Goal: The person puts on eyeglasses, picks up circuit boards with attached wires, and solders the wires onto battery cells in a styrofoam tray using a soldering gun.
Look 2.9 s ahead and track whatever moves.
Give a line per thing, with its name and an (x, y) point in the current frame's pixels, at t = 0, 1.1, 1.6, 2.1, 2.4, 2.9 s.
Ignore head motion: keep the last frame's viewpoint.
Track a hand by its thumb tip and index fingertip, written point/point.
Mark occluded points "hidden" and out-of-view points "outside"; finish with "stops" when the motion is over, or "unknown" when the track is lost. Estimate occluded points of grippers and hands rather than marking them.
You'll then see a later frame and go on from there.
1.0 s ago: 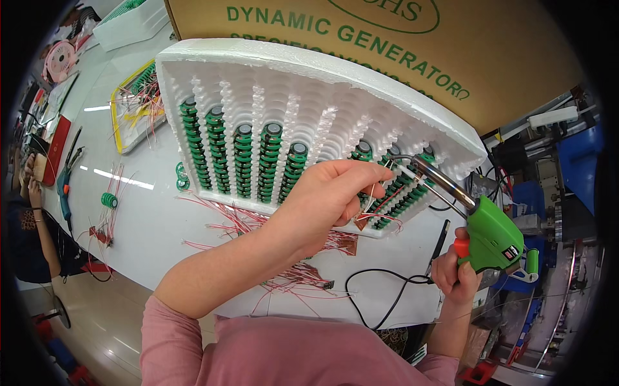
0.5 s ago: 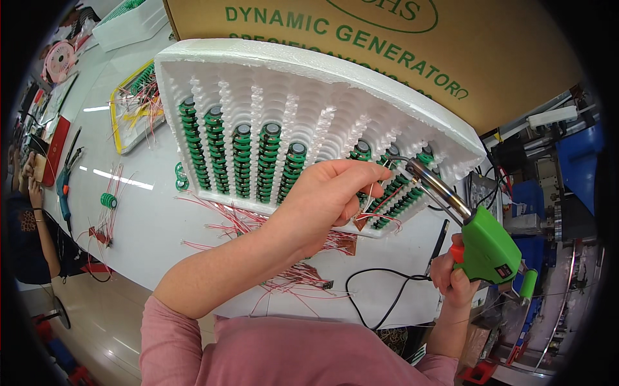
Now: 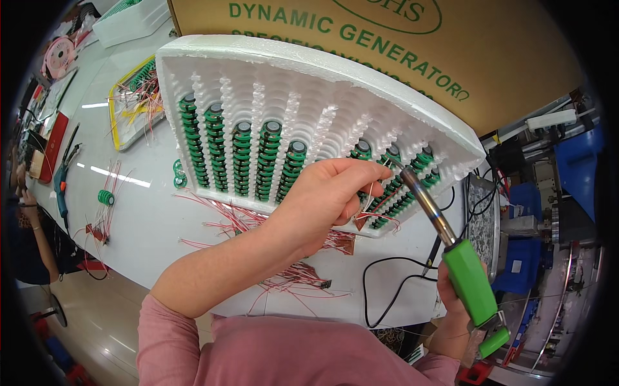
green soldering gun: (460, 259) (443, 262) (458, 267) (461, 268) (464, 274) (482, 286)
small brown circuit board with red and white wires: (365, 216) (350, 222) (360, 222) (363, 222) (368, 225) hidden
left hand: (378, 171)/(386, 177) (365, 178)/(372, 183) (373, 177)/(381, 181) (380, 175)/(381, 187) (384, 177)/(389, 186) (406, 198)/(397, 181)
right hand: (441, 268)/(445, 254) (430, 268)/(437, 264) (435, 279)/(449, 278) (443, 268)/(451, 276) (449, 273)/(456, 283) (467, 300)/(477, 287)

